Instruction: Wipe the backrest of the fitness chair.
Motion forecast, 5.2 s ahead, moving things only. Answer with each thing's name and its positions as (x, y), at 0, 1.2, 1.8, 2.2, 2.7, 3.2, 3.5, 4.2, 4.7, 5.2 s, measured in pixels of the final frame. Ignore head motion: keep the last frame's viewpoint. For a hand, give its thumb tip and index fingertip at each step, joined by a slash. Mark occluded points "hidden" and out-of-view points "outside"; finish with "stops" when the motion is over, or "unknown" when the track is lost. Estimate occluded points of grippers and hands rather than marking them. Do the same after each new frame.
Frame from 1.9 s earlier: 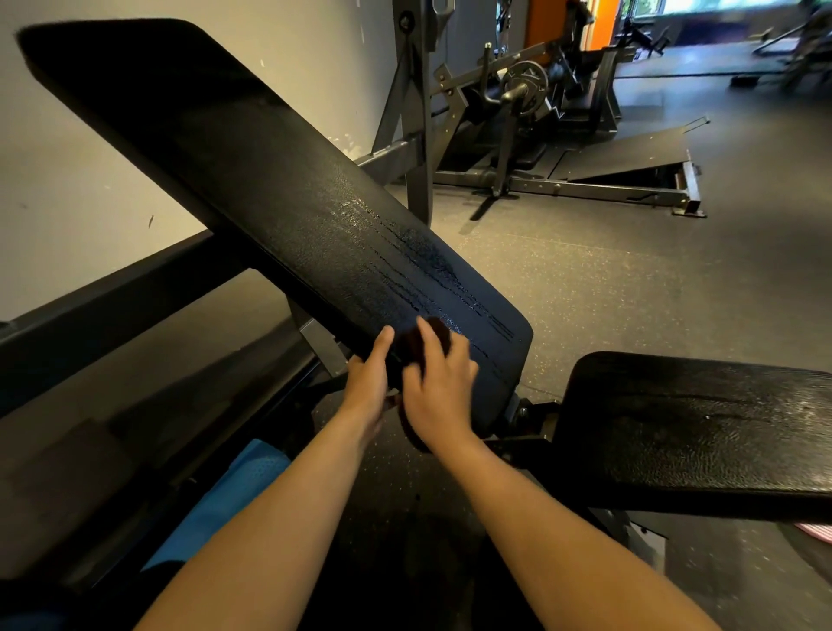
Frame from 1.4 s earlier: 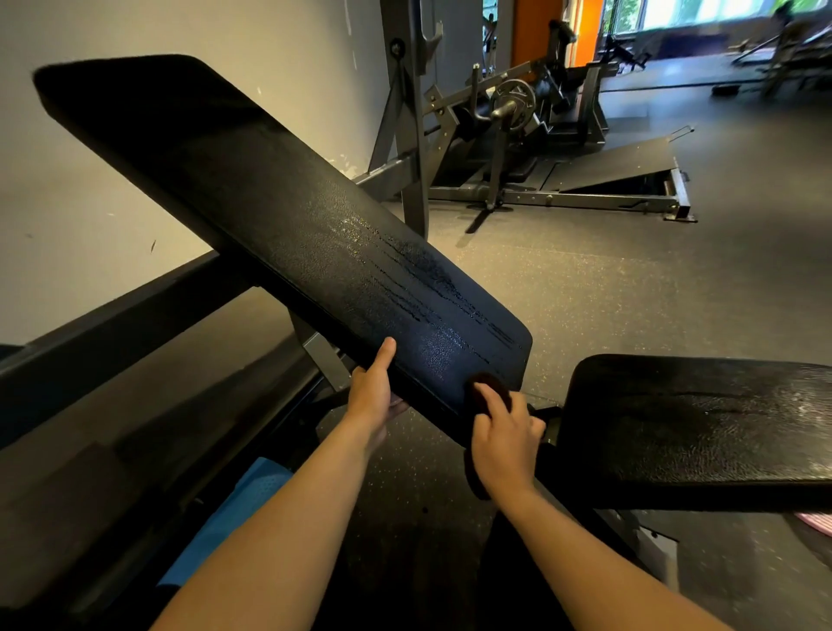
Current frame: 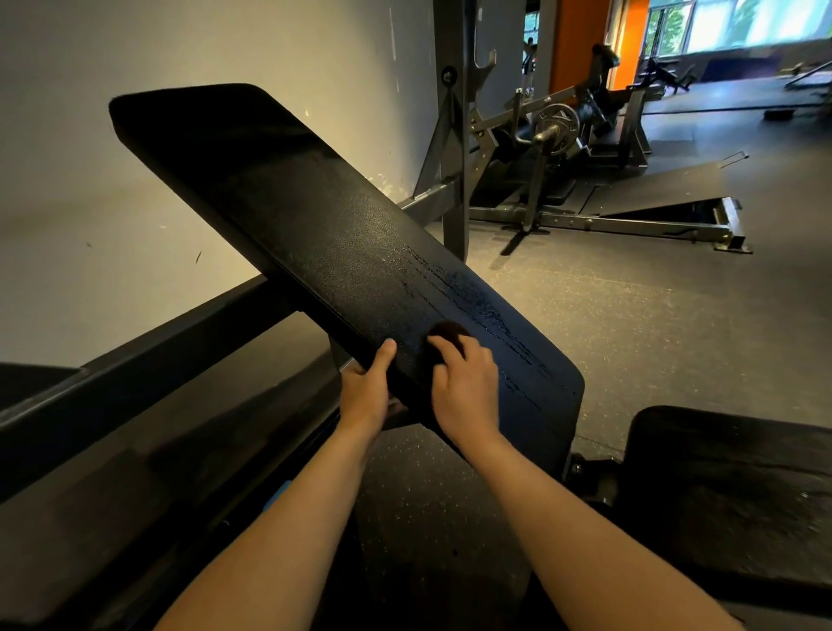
dark maroon cloth: (445, 346) (402, 289) (405, 341) (396, 338) (398, 348) (429, 379) (458, 394) (478, 409) (470, 392) (557, 466)
left hand: (393, 342)/(391, 360) (390, 340)/(372, 351) (367, 355)/(389, 366) (374, 359)/(401, 362) (382, 369)/(406, 374) (385, 358)/(411, 375) (394, 357)/(398, 373) (445, 390)/(437, 405) (452, 386)/(427, 407) (481, 415)/(448, 425)
right hand: (444, 362)/(436, 337) (399, 296)/(395, 267) (408, 368)/(402, 321) (395, 386)/(376, 339) (382, 364)/(377, 312) (425, 425)/(418, 370) (444, 428)/(444, 380) (465, 456)/(469, 400) (456, 392)/(456, 353) (555, 458)/(572, 435)

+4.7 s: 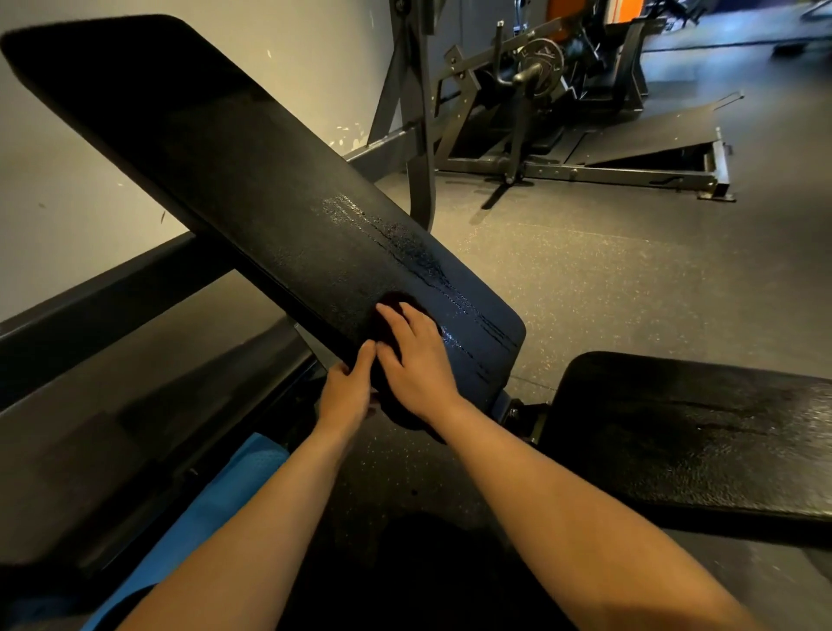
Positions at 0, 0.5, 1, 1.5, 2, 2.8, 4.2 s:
dark maroon cloth: (397, 341) (484, 410) (479, 408) (490, 395) (467, 434) (449, 321) (452, 347)
left hand: (373, 336)/(364, 357) (407, 363)/(384, 375) (404, 365)/(384, 378) (403, 367)/(389, 382) (404, 364)/(393, 381) (375, 336)/(300, 281) (372, 336)/(358, 305)
right hand: (381, 341)/(383, 304) (481, 402)/(501, 381) (481, 388)/(513, 375) (490, 374)/(513, 359) (473, 419)/(497, 419) (440, 328)/(446, 304) (447, 356)/(451, 325)

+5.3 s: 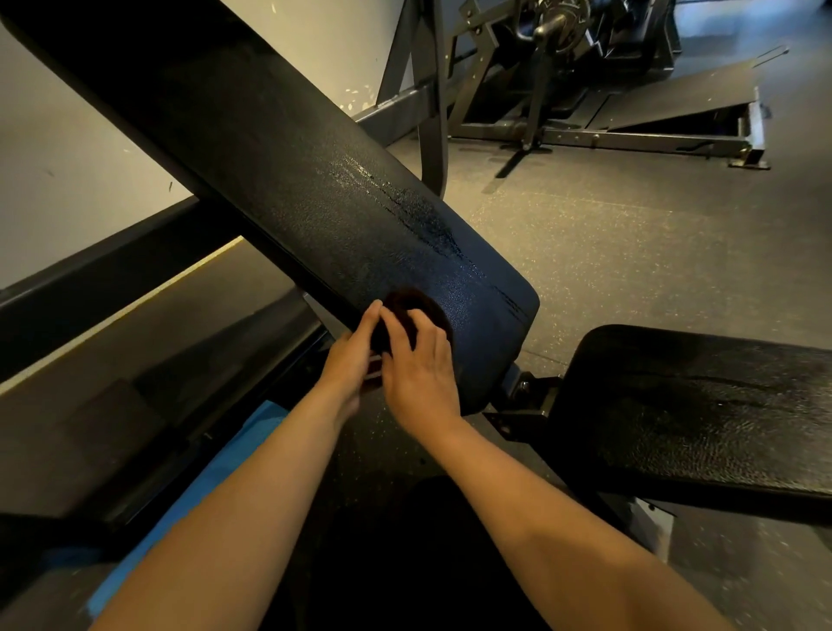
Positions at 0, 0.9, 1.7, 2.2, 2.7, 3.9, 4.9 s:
dark maroon cloth: (408, 320) (459, 290) (532, 310) (531, 317) (444, 214) (526, 285) (528, 278)
left hand: (381, 306)/(393, 325) (409, 309)/(409, 272) (474, 329)/(472, 296) (432, 298)/(429, 271) (390, 278)/(382, 250) (461, 262)/(469, 240) (459, 261)/(466, 246)
right hand: (388, 358)/(390, 309) (449, 307)/(456, 281) (531, 301)/(541, 303) (535, 315)/(545, 313) (421, 220)/(424, 201) (530, 270)/(523, 296) (540, 275)/(528, 287)

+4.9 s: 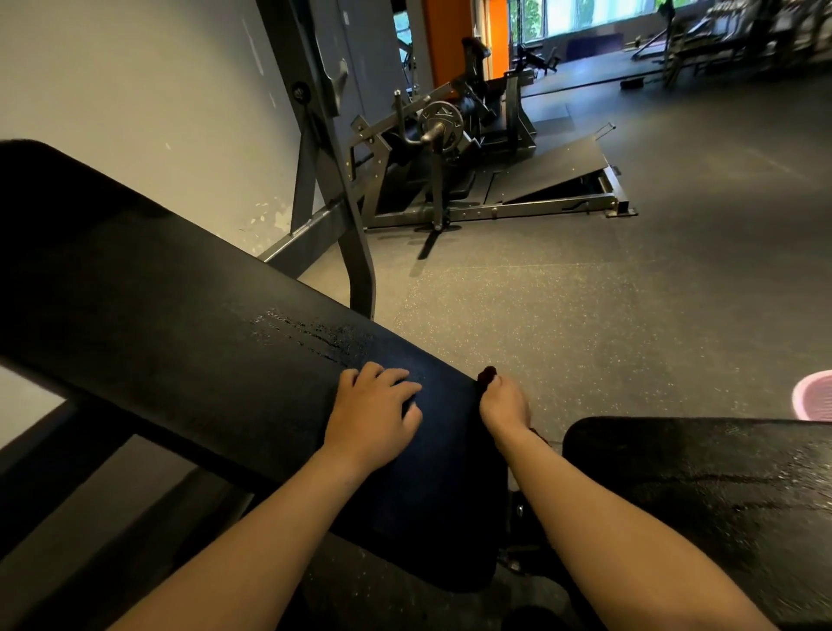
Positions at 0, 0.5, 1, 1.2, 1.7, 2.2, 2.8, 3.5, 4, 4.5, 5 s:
dark maroon cloth: (487, 383) (330, 320) (355, 336) (270, 323) (376, 338) (357, 327) (286, 280) (294, 275) (371, 318) (423, 343) (343, 305)
left hand: (417, 398)/(420, 376) (248, 380)/(247, 358) (235, 385)/(207, 352) (225, 391)/(206, 359) (228, 390)/(209, 358) (232, 378)/(214, 336) (296, 336)/(281, 300) (300, 334)/(284, 297) (299, 334)/(284, 299) (354, 351)/(342, 316) (309, 347)/(311, 317)
right hand: (499, 378)/(489, 390) (316, 317)/(311, 304) (319, 350)/(325, 318) (249, 366)/(235, 332) (341, 340)/(351, 313) (364, 333)/(363, 311) (293, 276)/(294, 272) (301, 274)/(300, 280) (380, 315)/(381, 331) (438, 347)/(433, 359) (350, 306)/(351, 307)

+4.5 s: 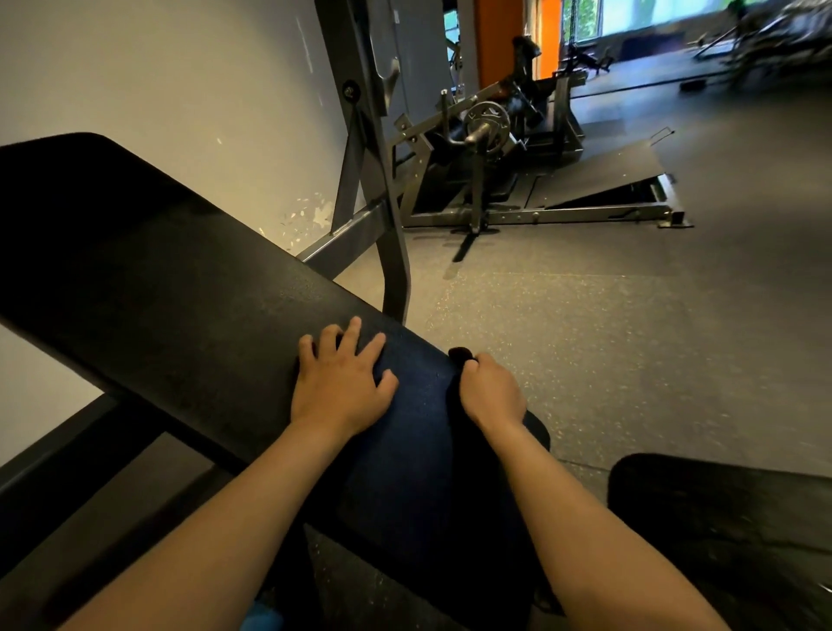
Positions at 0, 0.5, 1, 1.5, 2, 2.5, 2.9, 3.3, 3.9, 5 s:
dark maroon cloth: (463, 359) (382, 314) (293, 268) (291, 262) (331, 274) (262, 240) (280, 243) (221, 206) (173, 172) (62, 132)
left hand: (392, 365)/(381, 325) (346, 358)/(350, 325) (256, 338)/(252, 302) (263, 328)/(252, 293) (245, 304)/(229, 272) (244, 303)/(216, 267) (243, 300)/(222, 266) (211, 265)/(194, 236) (72, 227)/(14, 205) outside
right hand: (479, 364)/(472, 377) (389, 316)/(390, 315) (302, 281)/(303, 258) (269, 266)/(273, 247) (338, 280)/(337, 286) (270, 246)/(274, 233) (282, 246)/(287, 252) (224, 211)/(228, 207) (168, 181)/(170, 163) outside

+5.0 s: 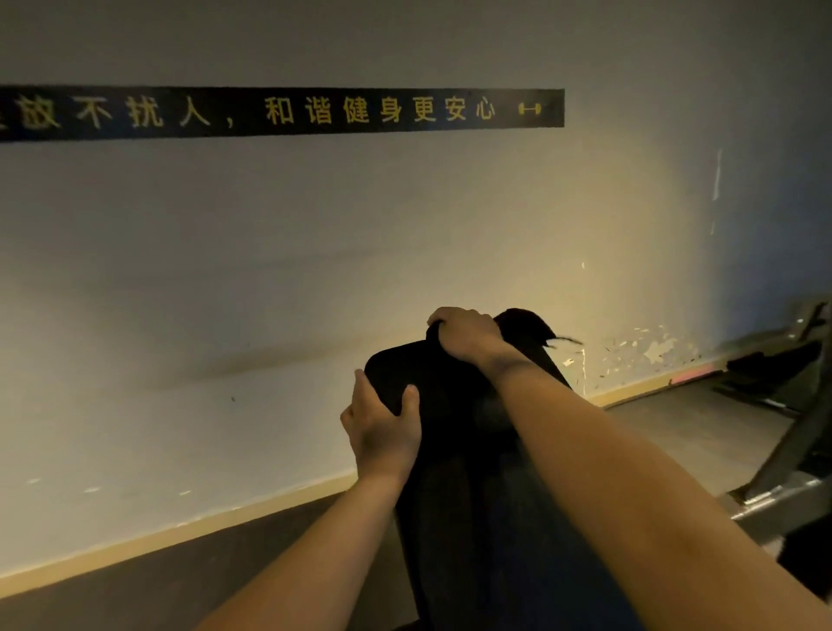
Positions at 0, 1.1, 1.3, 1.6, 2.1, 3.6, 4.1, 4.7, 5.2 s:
dark maroon cloth: (501, 328) (428, 336) (488, 325) (404, 343) (382, 383) hidden hidden hidden outside
left hand: (408, 383)/(359, 366) (408, 386)/(361, 371) (407, 387)/(361, 369) (403, 396)/(376, 369) (411, 447)/(392, 416) unknown
right hand: (447, 325)/(430, 320) (440, 327)/(439, 327) (495, 322)/(498, 322) (414, 327)/(400, 324) (388, 406)/(364, 407) unknown

